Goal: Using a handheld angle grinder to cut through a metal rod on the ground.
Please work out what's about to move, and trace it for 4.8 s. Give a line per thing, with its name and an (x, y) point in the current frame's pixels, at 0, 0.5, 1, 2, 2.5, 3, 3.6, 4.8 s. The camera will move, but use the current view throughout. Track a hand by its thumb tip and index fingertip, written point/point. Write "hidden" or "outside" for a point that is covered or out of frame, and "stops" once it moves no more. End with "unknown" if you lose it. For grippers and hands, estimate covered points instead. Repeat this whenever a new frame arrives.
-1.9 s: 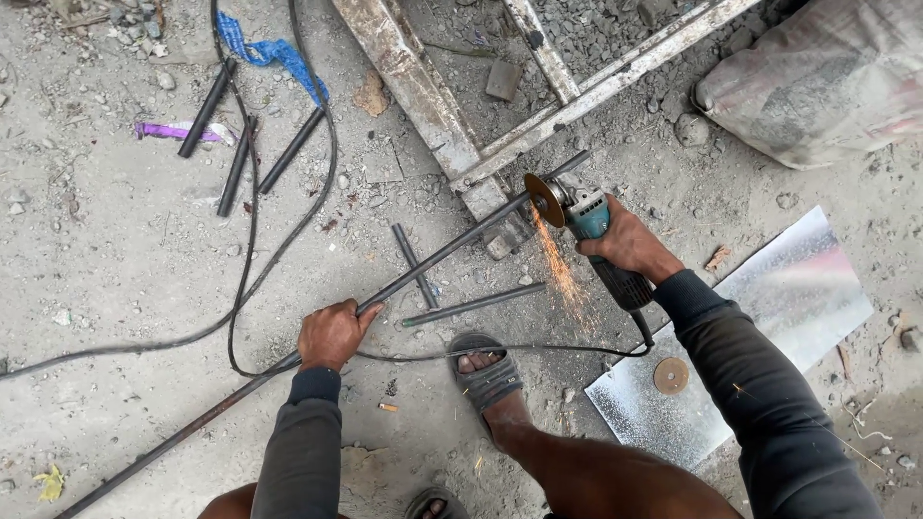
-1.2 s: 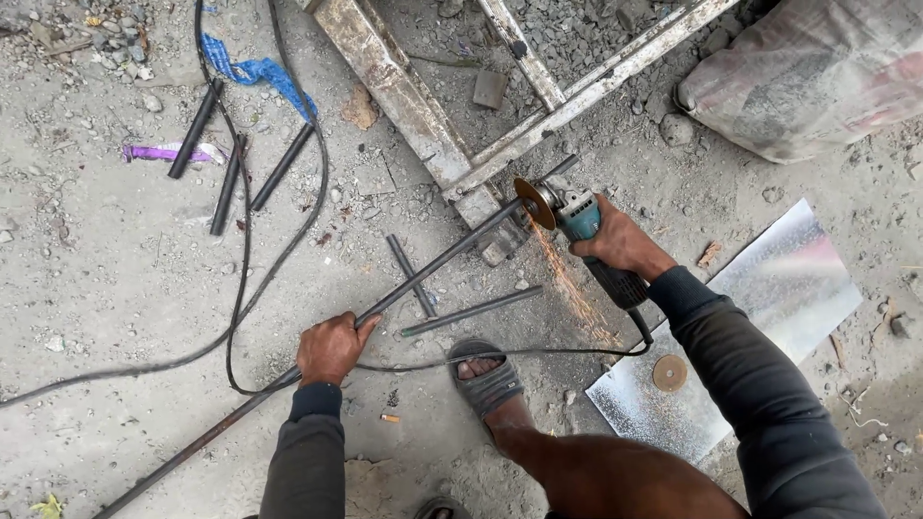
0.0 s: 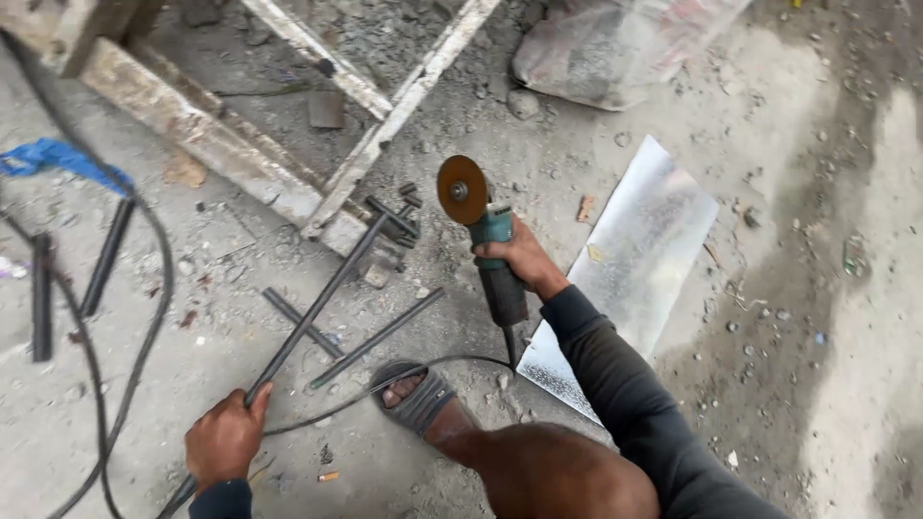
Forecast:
teal angle grinder: (492, 248) (501, 250) (507, 249) (487, 253) (479, 247) (478, 243) (475, 239) (464, 239)
long dark metal rod: (267, 375) (289, 339) (308, 308) (199, 479) (211, 465) (213, 461) (209, 463) (303, 329)
right hand: (477, 250)/(487, 227) (489, 251)/(498, 231) (489, 253)/(497, 234) (475, 278)/(478, 236) (466, 277)/(471, 232) (463, 271)/(467, 228) (463, 267)/(466, 224) (450, 263)/(462, 194)

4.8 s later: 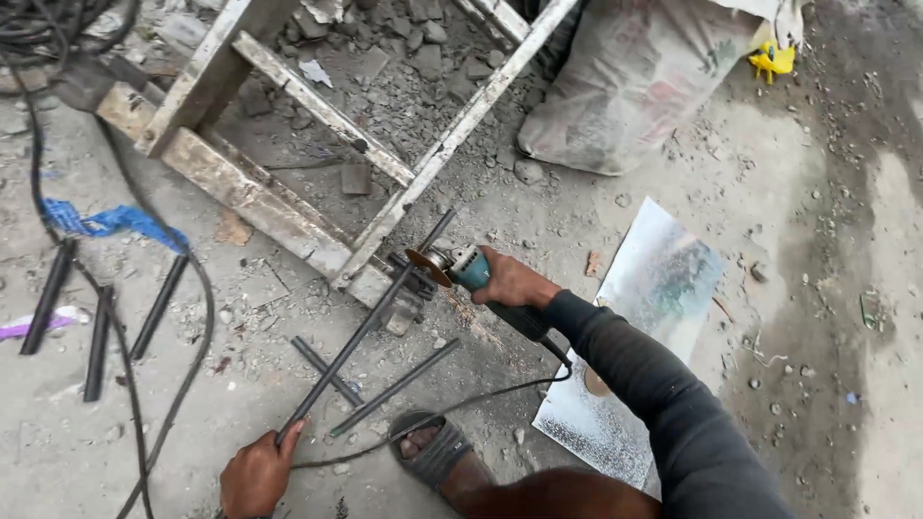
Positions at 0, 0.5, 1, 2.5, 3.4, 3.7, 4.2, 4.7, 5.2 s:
long dark metal rod: (332, 369) (345, 352) (356, 337) (225, 513) stops
right hand: (471, 302)/(482, 242) (475, 301)/(473, 255) (473, 306)/(471, 259) (463, 300)/(467, 261) (466, 299)/(468, 263) stops

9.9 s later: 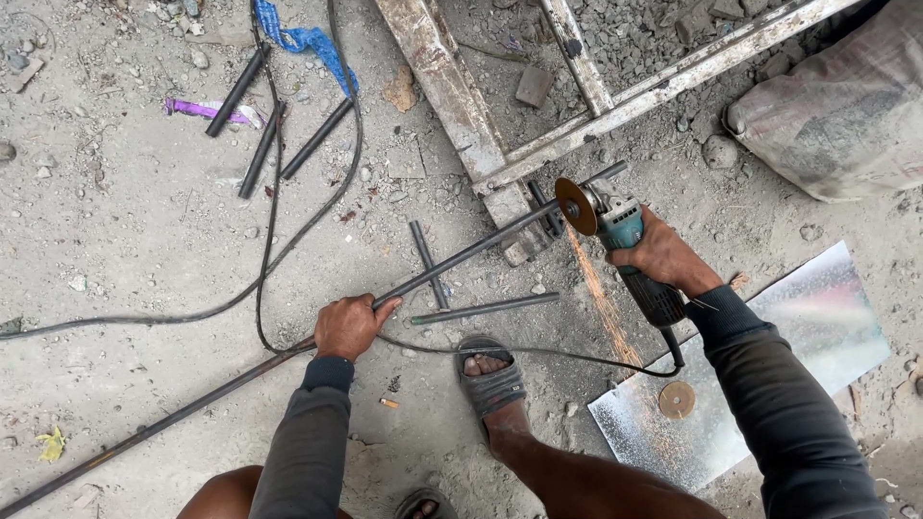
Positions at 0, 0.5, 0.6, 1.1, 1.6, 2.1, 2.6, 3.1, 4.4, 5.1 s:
long dark metal rod: (313, 342) (313, 342) (312, 342) (312, 343) (313, 342) (313, 341) (312, 341) (308, 343) (332, 330) (313, 339)
left hand: (396, 302)/(368, 319) (396, 303)/(368, 319) (396, 302)/(367, 319) (397, 302)/(368, 318) (396, 303)/(368, 319) (397, 303)/(369, 318) (397, 302)/(369, 318) (397, 303)/(369, 310) (477, 261)/(454, 267) (480, 257)/(456, 269)

